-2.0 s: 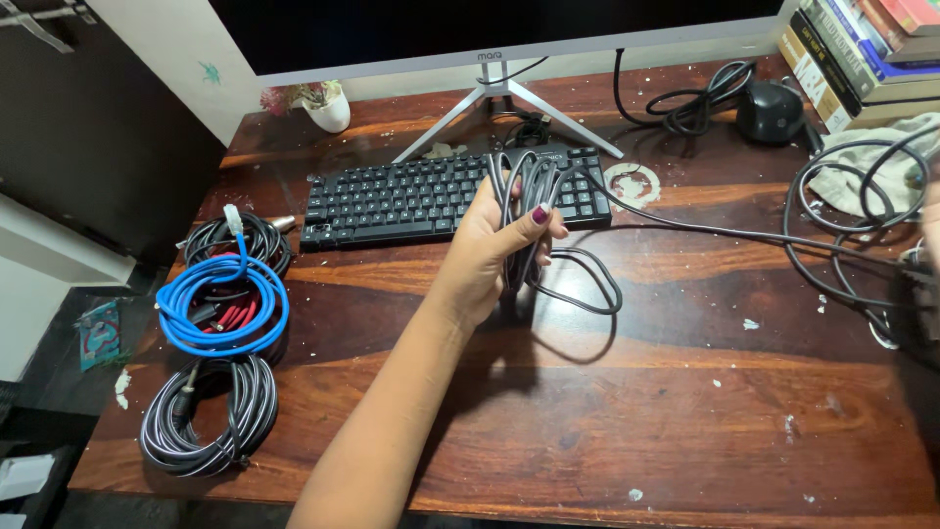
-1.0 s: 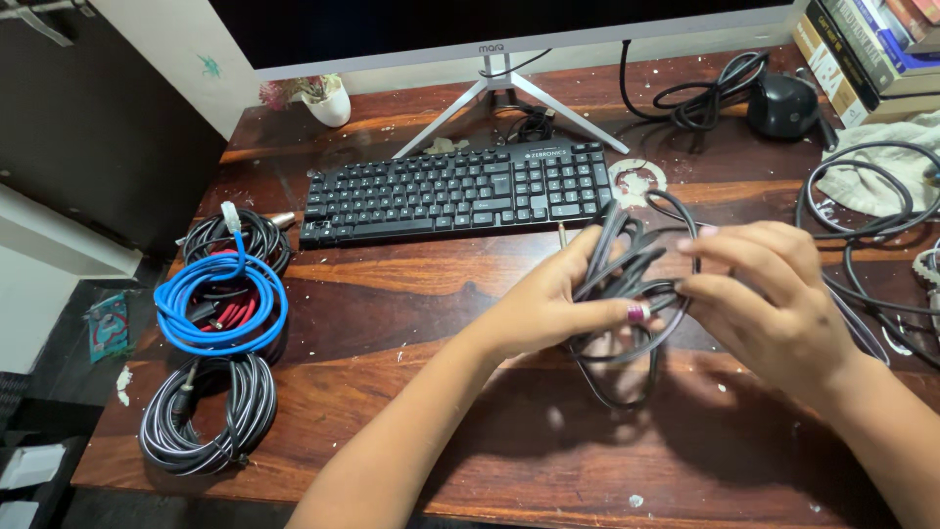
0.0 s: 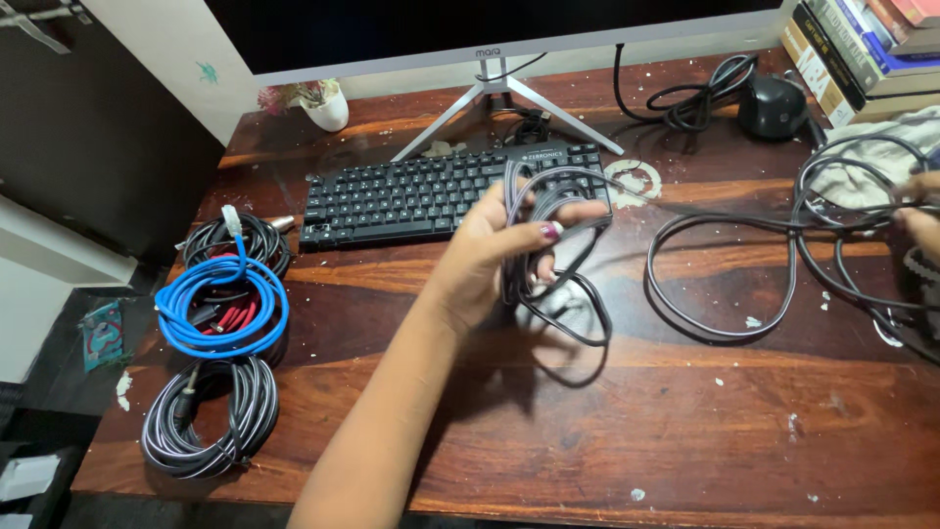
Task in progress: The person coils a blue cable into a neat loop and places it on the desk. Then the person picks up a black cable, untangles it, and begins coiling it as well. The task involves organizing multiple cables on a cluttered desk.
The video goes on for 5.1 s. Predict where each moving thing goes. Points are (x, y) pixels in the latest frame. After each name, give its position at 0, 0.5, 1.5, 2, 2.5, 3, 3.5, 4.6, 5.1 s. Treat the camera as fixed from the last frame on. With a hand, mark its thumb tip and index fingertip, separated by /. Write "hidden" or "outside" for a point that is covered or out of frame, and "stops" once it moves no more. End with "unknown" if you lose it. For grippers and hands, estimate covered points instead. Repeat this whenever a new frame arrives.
long black audio cable: (566, 242) (622, 280) (596, 257) (521, 204) (628, 293) (563, 247) (639, 261) (585, 246) (642, 241)
left hand: (548, 231)/(546, 194) (619, 329)/(651, 253) (587, 269)/(575, 215) (517, 220)/(500, 160) (632, 350)/(654, 270) (542, 218)/(538, 166) (601, 288)/(617, 237) (559, 227)/(575, 195) (565, 240)/(587, 222)
right hand: (846, 222)/(854, 201) (677, 280)/(660, 251) (685, 339)/(671, 328) (852, 236)/(857, 204) (693, 293)/(675, 268) (735, 323)/(730, 305) (837, 228)/(823, 174) (704, 350)/(697, 334) (820, 245)/(823, 211)

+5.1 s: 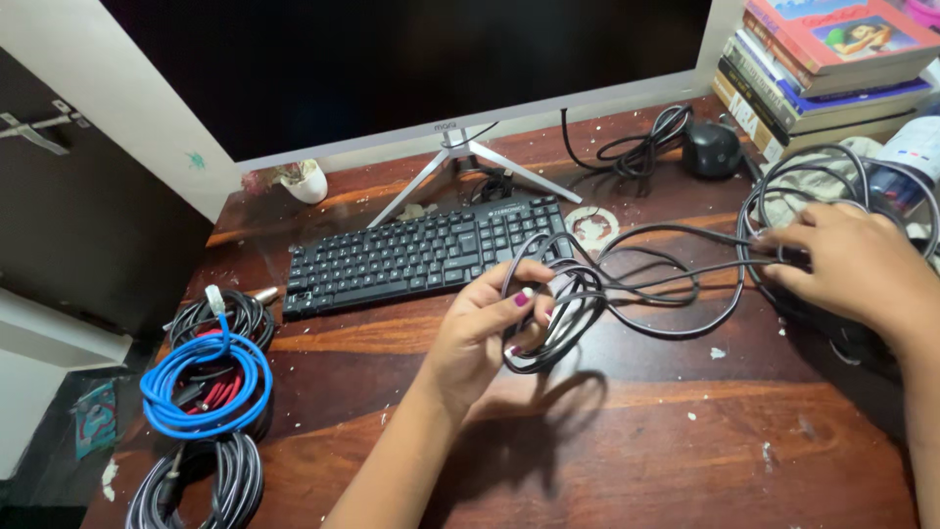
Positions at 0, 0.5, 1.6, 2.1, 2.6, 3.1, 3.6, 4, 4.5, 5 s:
long black audio cable: (602, 287) (616, 325) (588, 295) (613, 317) (627, 336) (631, 331) (608, 306) (604, 311) (668, 326) (653, 301)
left hand: (522, 297)/(542, 276) (549, 331)/(571, 335) (481, 269)/(513, 230) (550, 332)/(595, 265) (602, 408)/(650, 313) (575, 354)/(594, 251) (475, 260)/(492, 214) (492, 274)/(523, 245) (601, 361)/(640, 301) (501, 271)/(508, 227)
right hand: (769, 273)/(767, 242) (645, 331)/(617, 287) (828, 218)/(825, 223) (647, 330)/(633, 295) (619, 356)/(621, 314) (660, 355)/(671, 334) (742, 324)/(730, 303) (793, 252)/(771, 224) (634, 340)/(614, 306) (694, 361)/(678, 345)

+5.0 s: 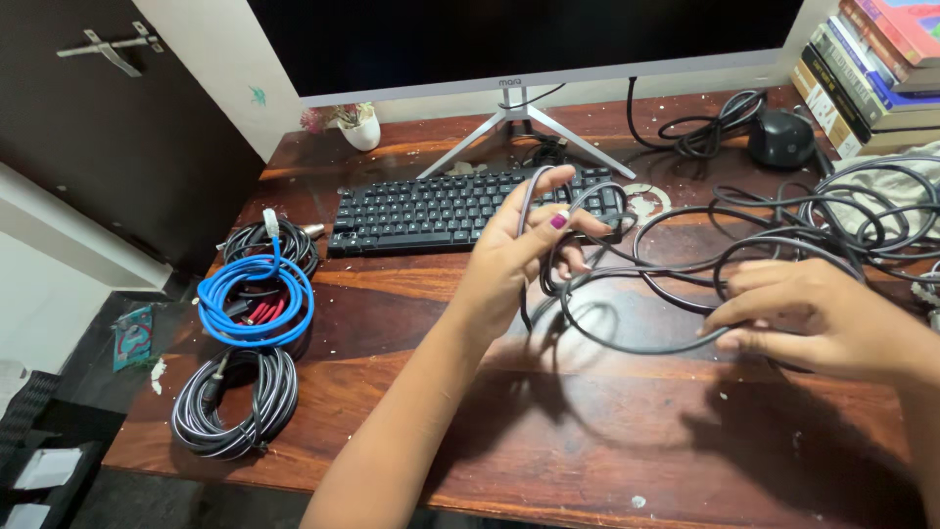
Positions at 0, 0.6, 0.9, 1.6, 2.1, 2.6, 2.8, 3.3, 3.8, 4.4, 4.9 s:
long black audio cable: (705, 264) (709, 249) (669, 264) (681, 268) (681, 251) (702, 248) (711, 248) (701, 262) (683, 264) (722, 252) (682, 268)
left hand: (558, 213)/(568, 173) (531, 193)/(560, 150) (539, 200)/(574, 165) (567, 228)/(581, 202) (559, 236)/(548, 208) (522, 215)/(492, 152) (586, 239)/(593, 193) (602, 255)/(605, 240) (641, 261)/(653, 271) (615, 252)/(637, 268) (636, 268)/(656, 285)
right hand: (735, 334)/(719, 317) (830, 243)/(834, 211) (715, 271)/(719, 253) (716, 261)/(703, 273) (721, 254)/(708, 265) (762, 228)/(735, 245) (744, 235)/(718, 249) (739, 245)/(719, 239) (680, 307)/(684, 260) (817, 195)/(814, 207) (699, 274)/(697, 241)

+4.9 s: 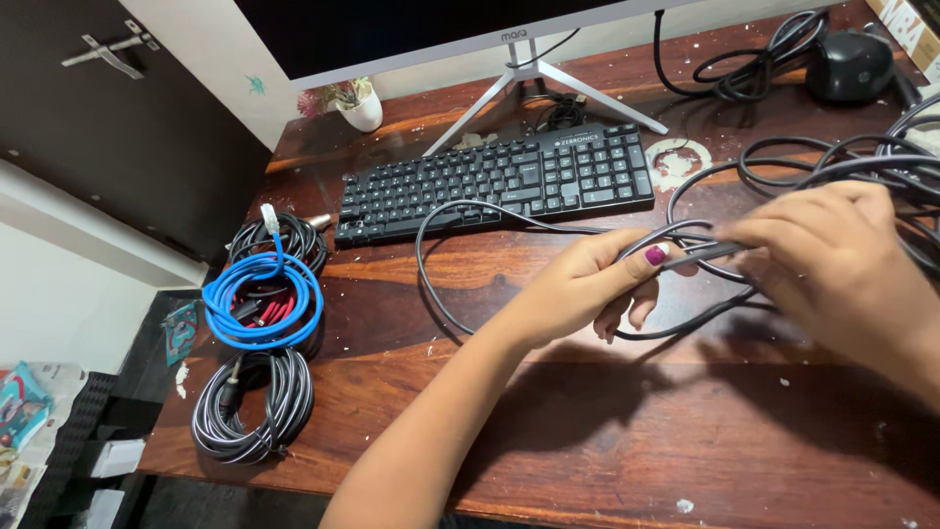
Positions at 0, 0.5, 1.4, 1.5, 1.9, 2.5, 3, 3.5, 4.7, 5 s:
long black audio cable: (712, 247) (783, 225) (692, 252) (680, 263) (676, 239) (677, 228) (708, 210) (720, 176) (753, 182) (756, 195)
left hand: (656, 253)/(682, 268) (640, 329)/(646, 336) (449, 156)/(460, 174) (351, 144)/(379, 144) (306, 163)/(311, 148) (531, 190)/(511, 203) (544, 197)/(543, 189) (648, 295)/(672, 274) (507, 176)/(502, 135) (501, 169)/(541, 139)
right hand: (734, 252)/(730, 213) outside/(905, 140) (707, 283)/(705, 242) (695, 309)/(681, 257) (772, 237)/(767, 224) (711, 247)/(716, 196) (760, 216)/(722, 163) (688, 272)/(688, 204) (671, 282)/(641, 245) (646, 344)/(608, 307)

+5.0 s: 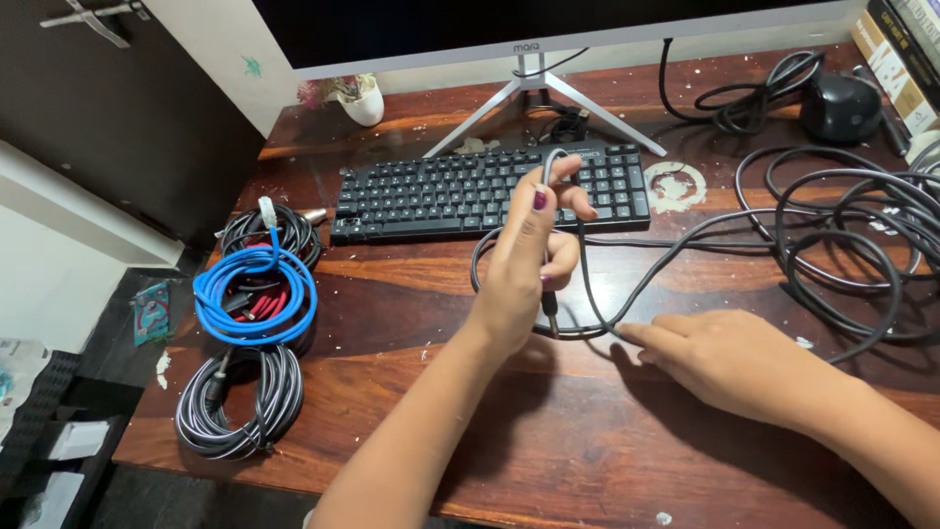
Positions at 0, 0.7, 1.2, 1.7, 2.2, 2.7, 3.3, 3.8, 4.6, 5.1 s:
long black audio cable: (781, 238) (849, 197) (777, 205) (801, 220) (830, 226) (836, 248) (791, 222) (796, 227) (757, 224) (744, 235)
left hand: (538, 193)/(573, 163) (599, 256)/(596, 236) (593, 244)/(601, 238) (654, 304)/(703, 248) (593, 218)/(577, 133) (664, 306)/(713, 338) (655, 290)/(704, 328) (672, 346)/(692, 324) (620, 261)/(639, 264) (464, 148)/(489, 168)
right hand: (654, 369)/(618, 329) (745, 256)/(724, 217) (794, 230)/(784, 180) (694, 296)/(684, 254) (653, 375)/(616, 324) (692, 325)/(704, 292) (739, 268)/(718, 276) (726, 268)/(706, 292) (698, 285)/(676, 284) (730, 278)/(741, 287)

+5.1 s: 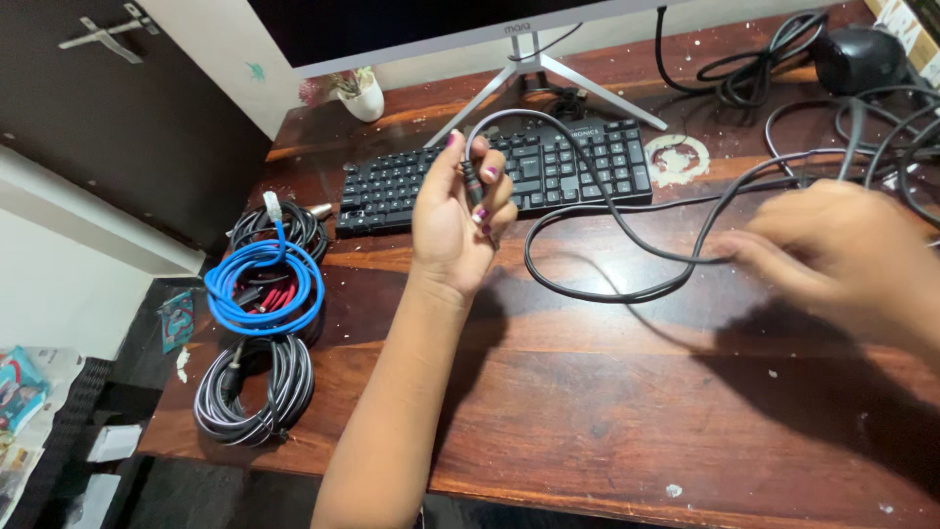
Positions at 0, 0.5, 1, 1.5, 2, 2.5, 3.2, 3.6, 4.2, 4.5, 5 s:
long black audio cable: (734, 198) (839, 218) outside outside (890, 194) (790, 189) (825, 200) (797, 201) (742, 174) (755, 187) (785, 203)
left hand: (454, 132)/(478, 149) (390, 43)/(441, 11) outside outside (665, 63)/(633, 56) (700, 144)/(676, 136) (816, 217)/(770, 200) (865, 265)/(837, 262) (661, 8)/(673, 32) (847, 21)/(837, 56) (890, 67)/(813, 121)
right hand: (726, 245)/(739, 254) (619, 393)/(569, 361) (614, 441)/(589, 435) (616, 478)/(611, 467) (707, 260)/(697, 258) (833, 169)/(815, 168) (885, 144)/(864, 151) (818, 183)/(804, 179) (776, 192)/(762, 137) (801, 179)/(804, 161) (861, 129)/(844, 86)

